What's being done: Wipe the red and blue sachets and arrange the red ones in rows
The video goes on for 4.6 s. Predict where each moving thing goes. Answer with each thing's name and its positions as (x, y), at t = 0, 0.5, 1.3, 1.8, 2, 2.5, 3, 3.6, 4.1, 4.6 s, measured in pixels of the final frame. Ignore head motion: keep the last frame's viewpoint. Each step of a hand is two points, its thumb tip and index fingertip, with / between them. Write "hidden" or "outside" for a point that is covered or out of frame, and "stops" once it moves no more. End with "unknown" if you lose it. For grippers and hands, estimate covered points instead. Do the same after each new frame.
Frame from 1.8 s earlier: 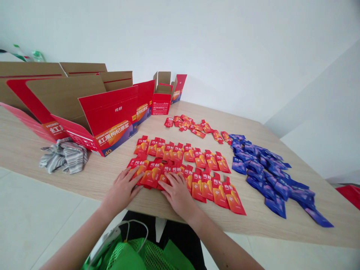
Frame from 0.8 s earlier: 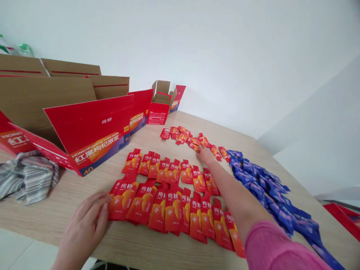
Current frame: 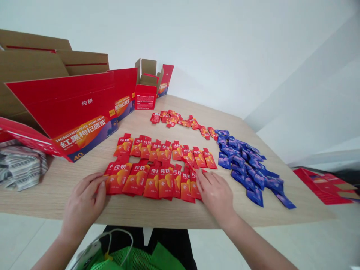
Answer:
red sachet: (213, 133) (213, 133) (212, 132) (204, 131) (203, 133) (203, 130) (200, 165) (201, 191) (234, 187) (209, 188)
red sachet: (205, 133) (205, 133) (205, 133) (201, 130) (201, 133) (202, 132) (194, 166) (189, 188) (195, 177) (194, 180)
right hand: (199, 178)/(193, 172) (170, 191)/(174, 184) (209, 136)/(212, 133) (202, 134)/(205, 131) (201, 136)/(205, 132) (202, 131)/(204, 129) (209, 171)/(198, 156) (208, 194)/(201, 180) (236, 194)/(225, 197) (211, 188)/(204, 184)

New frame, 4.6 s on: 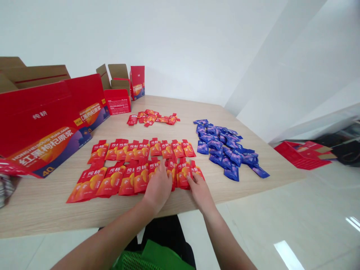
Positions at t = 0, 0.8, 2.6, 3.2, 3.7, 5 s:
red sachet: (184, 175) (183, 172) (170, 178) stops
red sachet: (171, 171) (170, 171) (156, 175) stops
red sachet: (149, 122) (149, 122) (147, 118) (89, 149) hidden (104, 154)
red sachet: (132, 120) (132, 120) (132, 120) (132, 120) (132, 120) (121, 113)
left hand: (168, 173)/(166, 162) (177, 185)/(174, 175) (65, 204)/(75, 194) (74, 151)/(91, 151) unknown
right hand: (185, 175)/(181, 173) (180, 184)/(178, 176) (146, 116)/(148, 119) (116, 177)/(121, 171) (143, 188)/(143, 185) (171, 190)/(170, 191)

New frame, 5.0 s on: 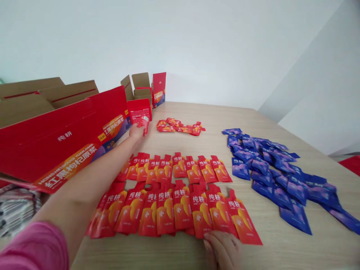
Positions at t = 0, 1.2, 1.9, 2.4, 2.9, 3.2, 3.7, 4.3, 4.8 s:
red sachet: (143, 124) hidden (131, 169) hidden hidden hidden hidden hidden hidden
red sachet: (164, 127) (164, 127) (164, 127) (167, 128) (169, 135) (164, 139) (151, 154) (149, 168) (149, 170)
right hand: (206, 240)/(203, 238) (165, 223)/(166, 203) (223, 219)/(219, 207) unknown

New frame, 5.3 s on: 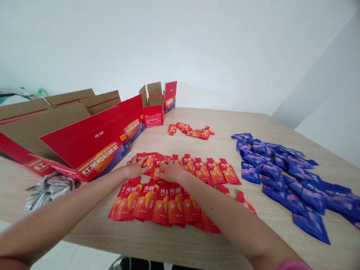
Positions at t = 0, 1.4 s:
red sachet: (149, 164) (149, 141)
bunch of red sachets: (160, 164) (159, 143)
left hand: (150, 170)/(147, 160) (156, 151)/(156, 144)
right hand: (153, 173)/(157, 161) (161, 151)/(162, 141)

